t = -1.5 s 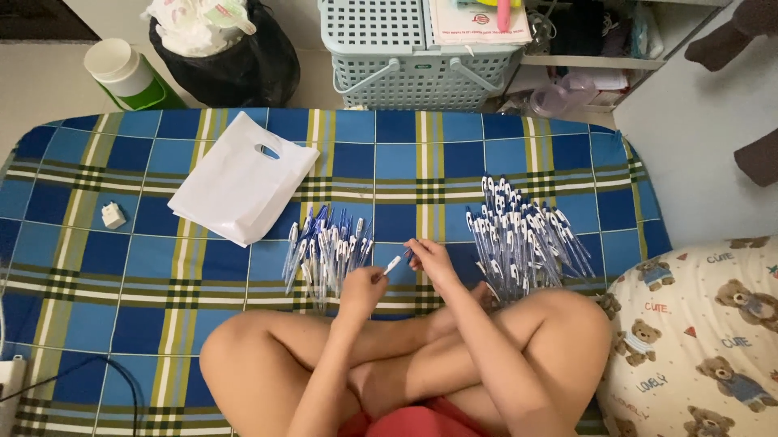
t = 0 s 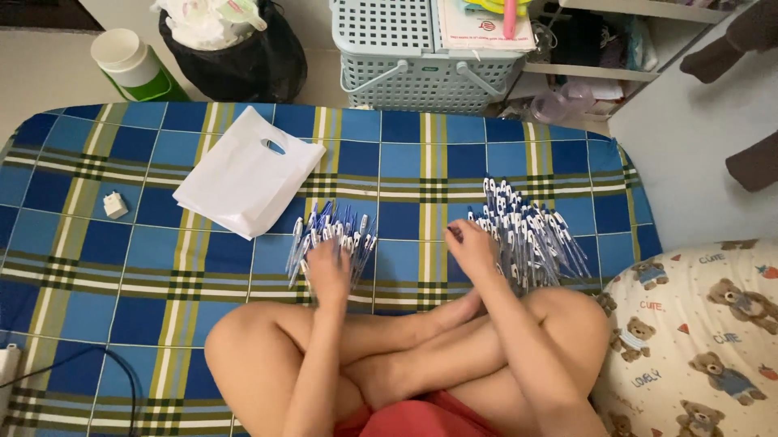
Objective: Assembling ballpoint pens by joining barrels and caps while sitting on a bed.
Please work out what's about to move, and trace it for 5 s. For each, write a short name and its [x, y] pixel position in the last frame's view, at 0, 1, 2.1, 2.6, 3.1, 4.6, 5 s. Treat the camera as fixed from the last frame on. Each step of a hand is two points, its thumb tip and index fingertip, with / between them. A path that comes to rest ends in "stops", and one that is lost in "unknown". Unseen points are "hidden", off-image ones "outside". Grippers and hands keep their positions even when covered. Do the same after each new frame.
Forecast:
clear ballpoint pen with white clip: hidden [400, 254] [388, 243] [401, 256] [370, 241] hidden hidden
left hand: [346, 248]/[339, 236] [392, 255]/[396, 252] [379, 253]/[384, 245] [399, 266]/[403, 265] [373, 255]/[375, 252] [399, 273]/[399, 260] [401, 272]/[405, 267]
right hand: [444, 232]/[447, 230] [415, 243]/[409, 246] [424, 241]/[416, 249] [411, 249]/[409, 252] [432, 242]/[437, 237] [410, 247]/[406, 251] [423, 241]/[412, 243]

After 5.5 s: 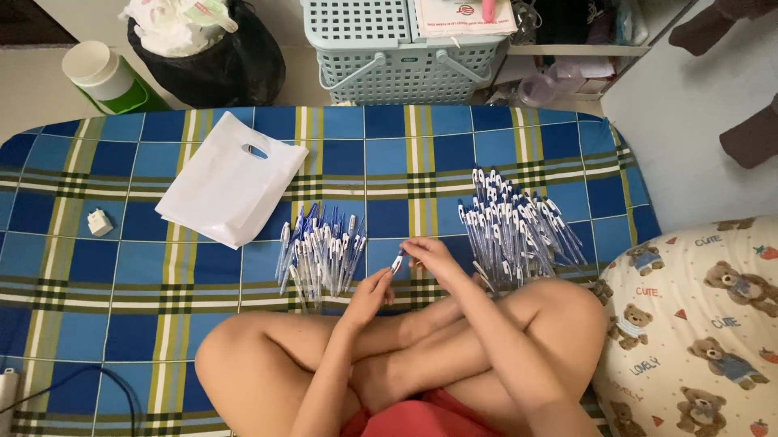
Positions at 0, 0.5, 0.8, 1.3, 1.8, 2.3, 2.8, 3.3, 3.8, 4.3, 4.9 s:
clear ballpoint pen with white clip: [395, 266] [396, 264] [397, 268] [387, 262] [391, 252] [395, 252] [374, 254] [373, 252] [378, 257] [347, 244] hidden
left hand: [392, 273]/[397, 270] [392, 269]/[403, 270] [394, 273]/[404, 271] [387, 267]/[389, 258] [374, 249]/[381, 255] [390, 254]/[388, 256] [367, 263]/[374, 255] [376, 269]/[377, 266] [382, 266]/[388, 269] [350, 257]/[353, 257] [326, 251]/[311, 243]
right hand: [403, 243]/[403, 246] [405, 243]/[404, 246] [407, 236]/[409, 245] [406, 243]/[406, 244] [399, 245]/[396, 249] [401, 246]/[398, 249] [409, 238]/[409, 239] [405, 242]/[406, 243] [400, 246]/[407, 241] [449, 253]/[455, 251] [469, 260]/[474, 264]

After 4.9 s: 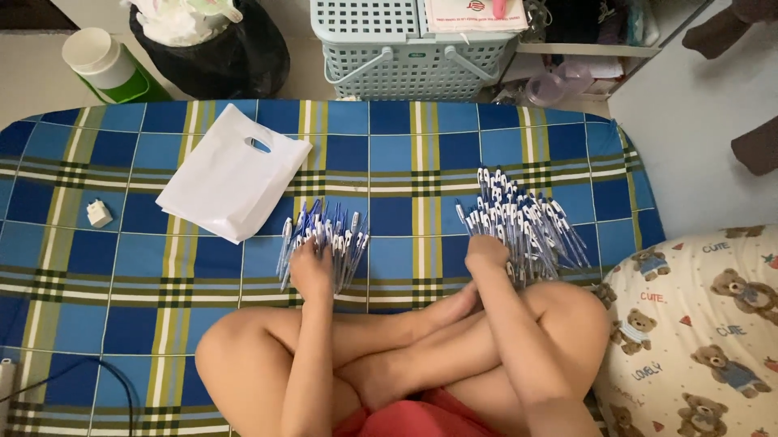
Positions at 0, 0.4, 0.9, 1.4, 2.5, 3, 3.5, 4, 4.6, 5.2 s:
clear ballpoint pen with white clip: hidden hidden [426, 236] [391, 267] [399, 245] [390, 245] [371, 241] [386, 245] [400, 249] [397, 253]
left hand: [328, 246]/[313, 238] [352, 259]/[343, 242] [381, 268]/[378, 251] [390, 277]/[396, 266] [379, 248]/[385, 251] [370, 253]/[380, 253] [360, 251]/[371, 243] [357, 234]/[361, 232] [397, 257]/[402, 254] [403, 260]/[399, 255]
right hand: [472, 259]/[476, 262] [449, 242]/[455, 242] [430, 225]/[429, 219] [396, 250]/[394, 251] [408, 235]/[401, 239] [412, 234]/[411, 234] [418, 230]/[419, 228] [418, 228]/[419, 227] [404, 241]/[404, 236] [401, 244]/[404, 242]

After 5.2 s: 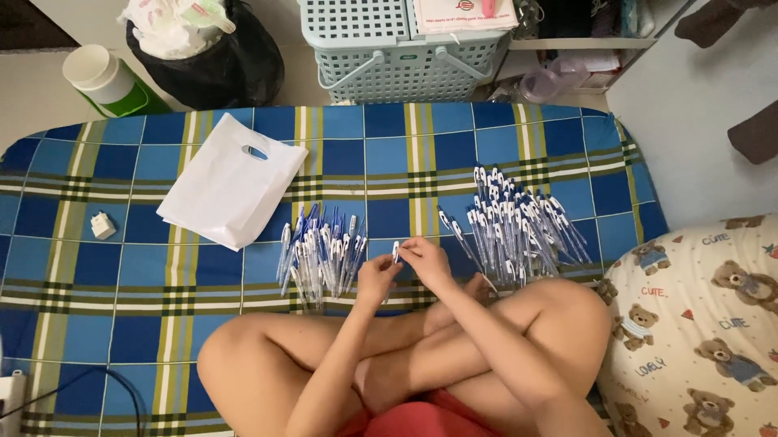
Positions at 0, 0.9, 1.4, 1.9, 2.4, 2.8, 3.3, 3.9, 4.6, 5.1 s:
clear ballpoint pen with white clip: [395, 256] [402, 258] [402, 252] [355, 246] [363, 253] stops
clear ballpoint pen with white clip: [463, 239] [463, 239] [457, 234] [451, 229] [393, 263] [396, 264] [391, 252] [373, 252] [390, 256] [390, 255]
left hand: [402, 262]/[398, 258] [405, 270]/[397, 262] [399, 257]/[397, 250] [358, 255]/[349, 235] [394, 271]/[394, 254] [392, 272]/[400, 262] [383, 255]/[394, 250] [363, 259]/[364, 258] [390, 267]/[395, 266] [399, 261]/[402, 262]
right hand: [398, 247]/[401, 245] [452, 243]/[464, 237] [458, 244]/[466, 238] [449, 236]/[455, 232] [397, 242]/[398, 250] [414, 232]/[400, 237] [403, 238]/[402, 244] [409, 236]/[406, 246] [404, 241]/[401, 249] [393, 248]/[391, 253]

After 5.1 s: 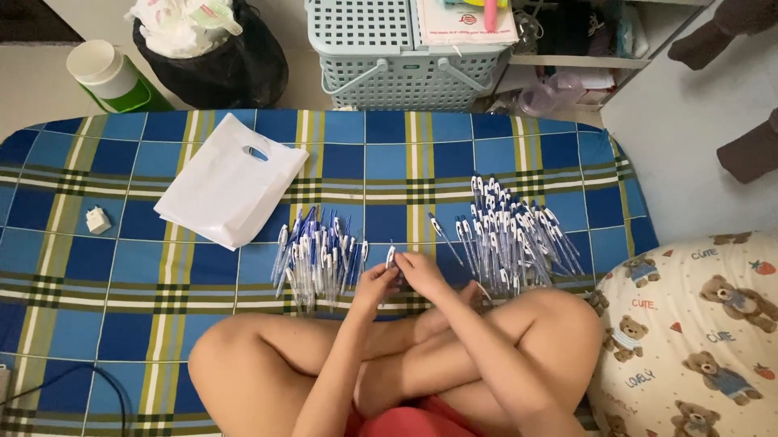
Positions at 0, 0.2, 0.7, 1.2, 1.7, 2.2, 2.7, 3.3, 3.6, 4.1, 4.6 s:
clear ballpoint pen with white clip: [390, 259] [368, 253] [347, 248] hidden hidden hidden hidden hidden hidden hidden hidden
clear ballpoint pen with white clip: [444, 237] [444, 237] [440, 233] [383, 258] [397, 263] [392, 263] [399, 244] [384, 248] [369, 248] [371, 245] [387, 255]
left hand: [398, 266]/[401, 267] [372, 262]/[370, 257] [358, 262]/[347, 250] [384, 260]/[384, 256] [392, 268]/[397, 264] [388, 270]/[393, 269] [386, 243]/[390, 243] [372, 254]/[378, 249] [359, 257]/[364, 250] [375, 259]/[376, 257] [389, 266]/[393, 266]
right hand: [394, 253]/[391, 258] [400, 247]/[405, 251] [445, 248]/[452, 239] [387, 280]/[389, 262] [406, 245]/[404, 249] [435, 224]/[429, 227] [410, 235]/[406, 242] [418, 234]/[421, 235] [420, 233]/[423, 233] [414, 238]/[416, 238] [408, 237]/[411, 237]

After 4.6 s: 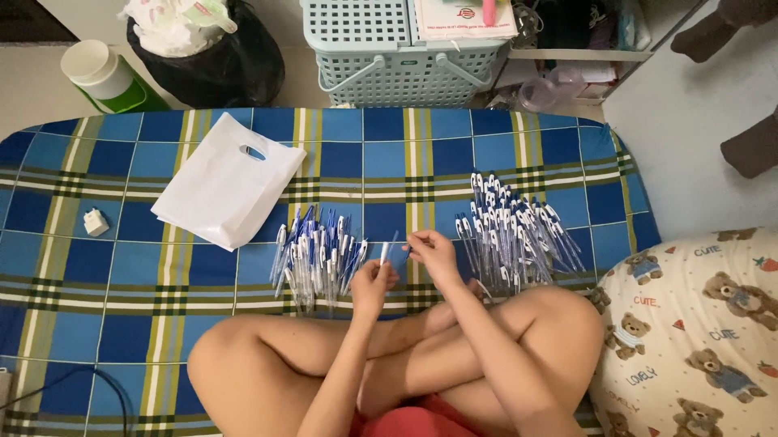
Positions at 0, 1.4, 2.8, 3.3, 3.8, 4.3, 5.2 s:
clear ballpoint pen with white clip: hidden [450, 232] [380, 270] [385, 247] [362, 250] [369, 252] [388, 265]
left hand: [387, 265]/[391, 265] [354, 258]/[342, 250] [387, 276]/[384, 272] [363, 248]/[371, 249] [351, 258]/[349, 254] [367, 264]/[368, 263] [394, 274]/[395, 271]
right hand: [406, 235]/[409, 235] [450, 242]/[455, 242] [419, 229]/[416, 229] [396, 247]/[392, 248] [400, 245]/[395, 249] [398, 243]/[396, 248] [396, 257]/[396, 255]

